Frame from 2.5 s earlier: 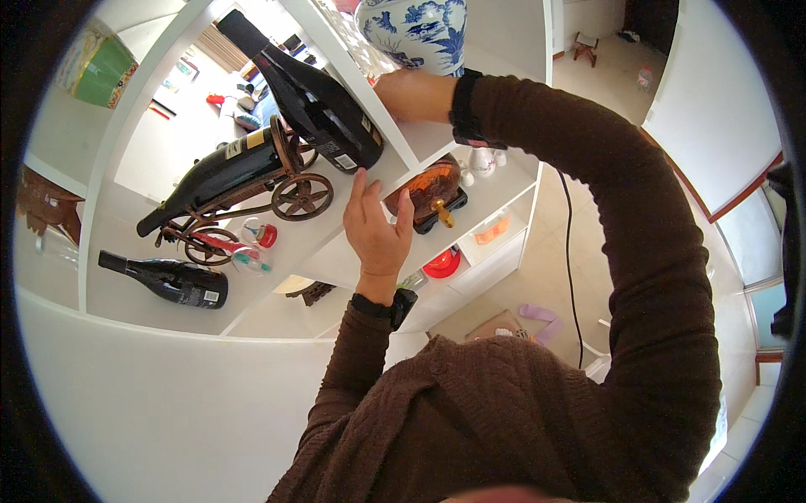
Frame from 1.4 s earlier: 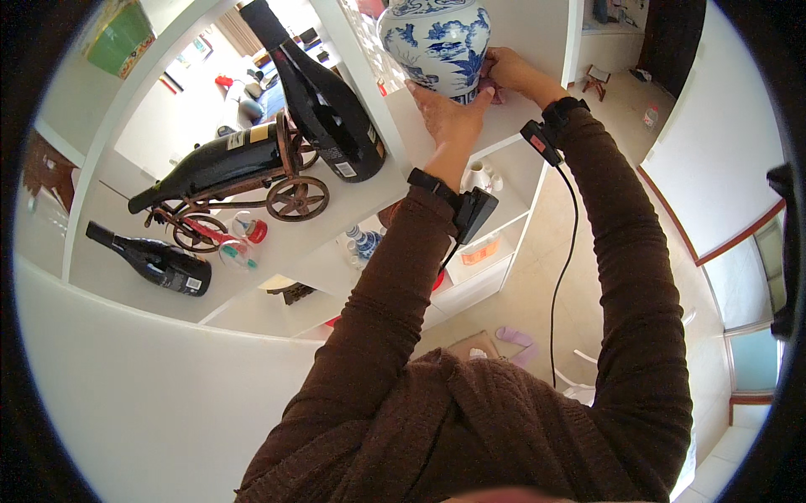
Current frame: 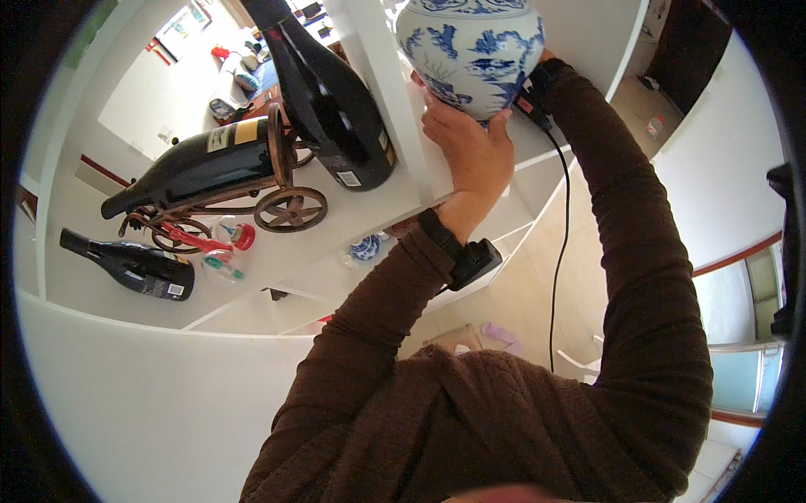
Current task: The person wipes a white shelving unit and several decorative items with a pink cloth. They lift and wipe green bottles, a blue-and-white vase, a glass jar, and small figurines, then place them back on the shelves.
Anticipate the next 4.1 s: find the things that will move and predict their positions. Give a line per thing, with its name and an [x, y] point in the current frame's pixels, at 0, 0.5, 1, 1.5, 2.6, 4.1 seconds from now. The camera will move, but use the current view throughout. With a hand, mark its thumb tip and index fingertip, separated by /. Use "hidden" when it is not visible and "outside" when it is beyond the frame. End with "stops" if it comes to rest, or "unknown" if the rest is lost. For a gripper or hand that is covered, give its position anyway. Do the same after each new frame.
pink cloth: hidden [541, 119] [553, 224] [517, 301] [529, 297] [409, 301]
dark wine bottle: [330, 107] [330, 107] [330, 107] [330, 107] [343, 102] [339, 316]
left hand: [505, 114]/[426, 94] [498, 108]/[423, 87] [525, 127]/[446, 87] [401, 309]/[399, 290] [324, 16]/[316, 34] [316, 286]/[314, 285]
right hand: [492, 60]/[492, 61] [557, 103]/[530, 91] [568, 229]/[553, 204] [534, 283]/[513, 276] [556, 282]/[539, 276] [496, 257]/[396, 279]

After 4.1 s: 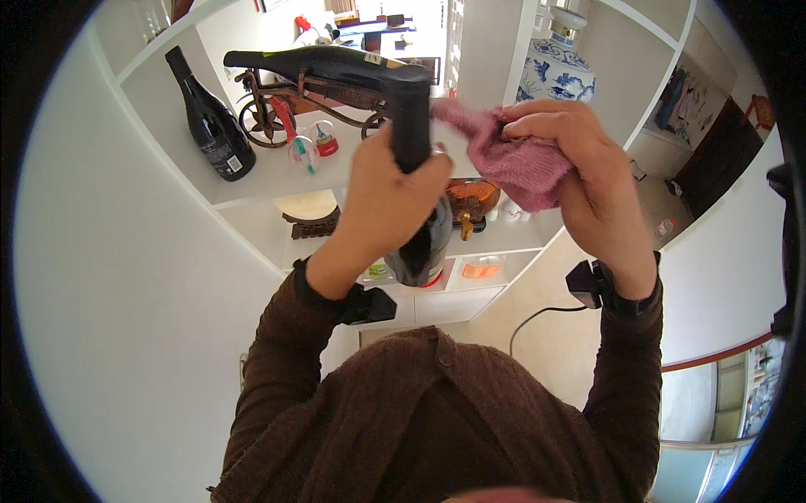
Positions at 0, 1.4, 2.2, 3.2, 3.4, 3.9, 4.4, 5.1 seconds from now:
pink cloth: [516, 161] [440, 136] [451, 126] [431, 178] [406, 183] [395, 176] [451, 207] [537, 292]
dark wine bottle: [417, 207] [314, 296] [308, 301] [305, 313] [307, 316] [305, 330] [308, 293] [435, 98]
left hand: [440, 154]/[430, 160] [300, 255]/[300, 261] [290, 262]/[289, 269] [283, 277]/[284, 283] [284, 279]/[286, 285] [280, 292]/[280, 298] [292, 254]/[291, 262] [443, 21]/[449, 45]
right hand: [563, 153]/[526, 132] [437, 122]/[424, 120] [448, 115]/[453, 116] [452, 179]/[440, 171] [421, 188]/[405, 176] [423, 184]/[411, 179] [485, 194]/[461, 190] [564, 288]/[547, 273]

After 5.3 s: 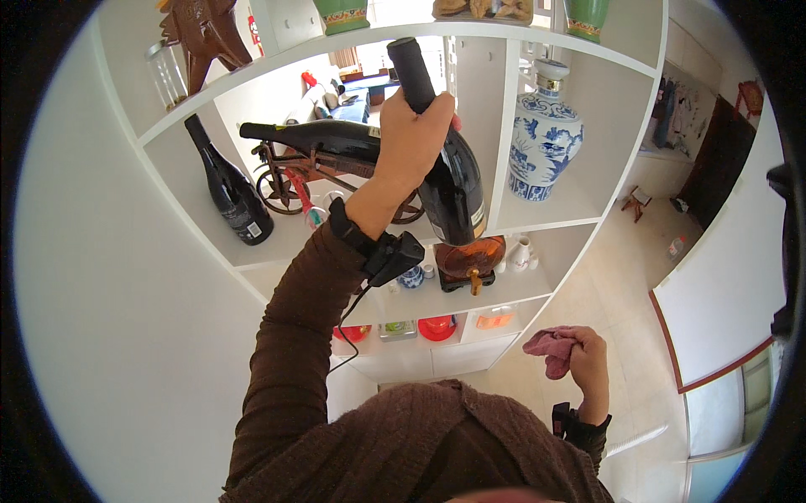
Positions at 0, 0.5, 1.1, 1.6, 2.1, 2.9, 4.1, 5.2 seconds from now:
pink cloth: [552, 351] [548, 357] [548, 355] [548, 355] [538, 337] [489, 303] [433, 272] [485, 293]
dark wine bottle: [447, 174] [453, 161] [457, 151] [455, 153] [423, 159] stops
clear glass ornament with teal center: [316, 218] [316, 218] [316, 218] [316, 218] [316, 218] [319, 228] [395, 281] [279, 228]
left hand: [448, 99]/[451, 116] [460, 93]/[457, 103] [461, 87]/[451, 98] [458, 83]/[449, 92] [470, 89]/[433, 72] [339, 229]/[304, 226] [412, 300]/[390, 273] [298, 234]/[264, 227]
right hand: [576, 345]/[561, 333] [573, 354]/[558, 342] [572, 353]/[558, 340] [573, 354]/[559, 340] [563, 331]/[545, 319] [518, 288]/[501, 277] [442, 268]/[429, 252] [497, 282]/[487, 274]

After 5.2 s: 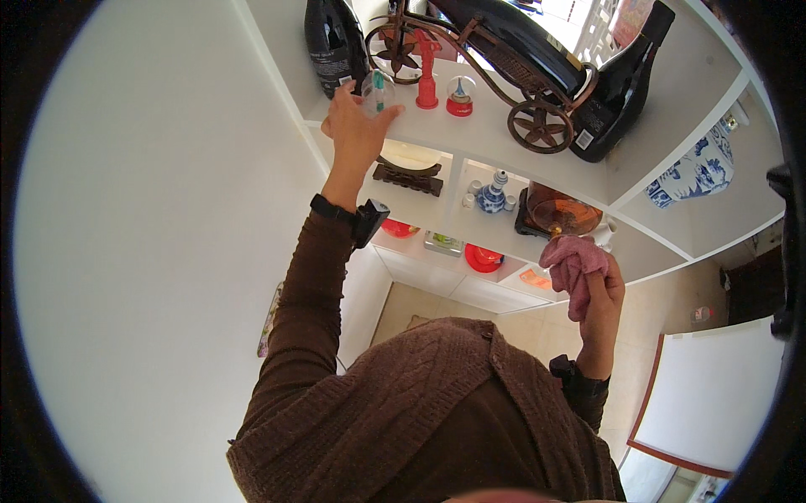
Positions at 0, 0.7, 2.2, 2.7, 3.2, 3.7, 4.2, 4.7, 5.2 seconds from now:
pink cloth: [574, 267] [569, 270] [534, 219] [542, 237] [530, 259] [581, 241] [539, 248] [517, 253] [550, 237]
red plastic corkscrew: [427, 70] [430, 56] [500, 211] [497, 222] [497, 236] [493, 227] [500, 251] [486, 260] [482, 233]
left hand: [398, 108]/[358, 86] [440, 79]/[426, 83] [498, 231]/[485, 225] [494, 240]/[473, 232] [500, 251]/[486, 250] [492, 241]/[482, 230] [492, 260]/[486, 248] [479, 268]/[468, 259] [474, 244]/[463, 236]
right hand: [591, 264]/[585, 248] [587, 264]/[582, 251] [537, 209]/[525, 207] [542, 219]/[544, 201] [526, 255]/[524, 234] [597, 221]/[594, 202] [521, 249]/[534, 226] [505, 262]/[513, 236] [548, 219]/[567, 198]

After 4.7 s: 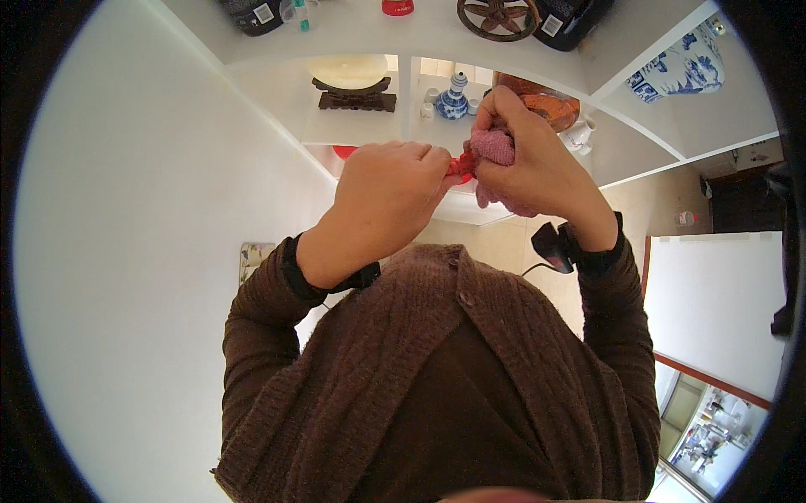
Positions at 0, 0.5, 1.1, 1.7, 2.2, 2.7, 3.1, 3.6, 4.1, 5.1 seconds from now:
pink cloth: [494, 153] [531, 131] [509, 167] [517, 181] [569, 140] [506, 161] [508, 176] [469, 145] [447, 136] [460, 132]
red plastic corkscrew: [458, 166] [448, 133] [462, 155] [471, 166] [431, 142] [456, 153] [451, 161] [423, 125] [390, 116] [382, 153]
left hand: [451, 177]/[437, 168] [440, 149]/[425, 142] [452, 171]/[441, 154] [463, 185]/[446, 170] [429, 161]/[414, 146] [446, 170]/[435, 152] [447, 175]/[428, 166] [422, 142]/[404, 146] [393, 134]/[380, 137] [378, 115]/[401, 153]
right hand: [482, 166]/[485, 135] [526, 109]/[545, 85] [495, 175]/[489, 127] [502, 191]/[486, 145] [569, 117]/[558, 90] [485, 172]/[478, 128] [493, 172]/[479, 134] [448, 141]/[446, 125] [422, 141]/[422, 118] [440, 117]/[449, 101]

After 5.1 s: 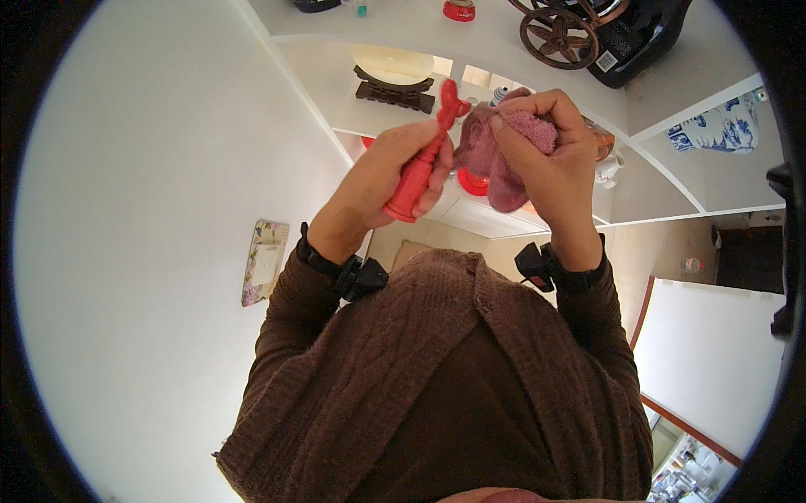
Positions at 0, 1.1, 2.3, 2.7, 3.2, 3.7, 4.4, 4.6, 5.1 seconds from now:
pink cloth: [506, 151] [562, 188] outside outside outside outside [422, 16] [413, 11] [478, 33]
red plastic corkscrew: [424, 157] outside [282, 148] [269, 178] [276, 179] [285, 185] [281, 200] [284, 203] [282, 196]
small snow globe with red base: [460, 9] [460, 9] [322, 134] [303, 166] [311, 166] [317, 176] [314, 191] [316, 194] [316, 186]
left hand: [427, 118]/[443, 160] [482, 9]/outside [330, 139]/[300, 147] [311, 170]/[287, 176] [317, 171]/[293, 178] [325, 179]/[304, 180] [320, 196]/[299, 203] [323, 199]/[300, 205] [322, 192]/[300, 199]
right hand: [490, 133]/[501, 119] [572, 162]/[578, 156] [447, 2]/outside [466, 14]/outside [472, 13]/outside [460, 17]/[474, 3] [411, 54]/[415, 18] [419, 40]/[405, 11] [487, 65]/[485, 43]

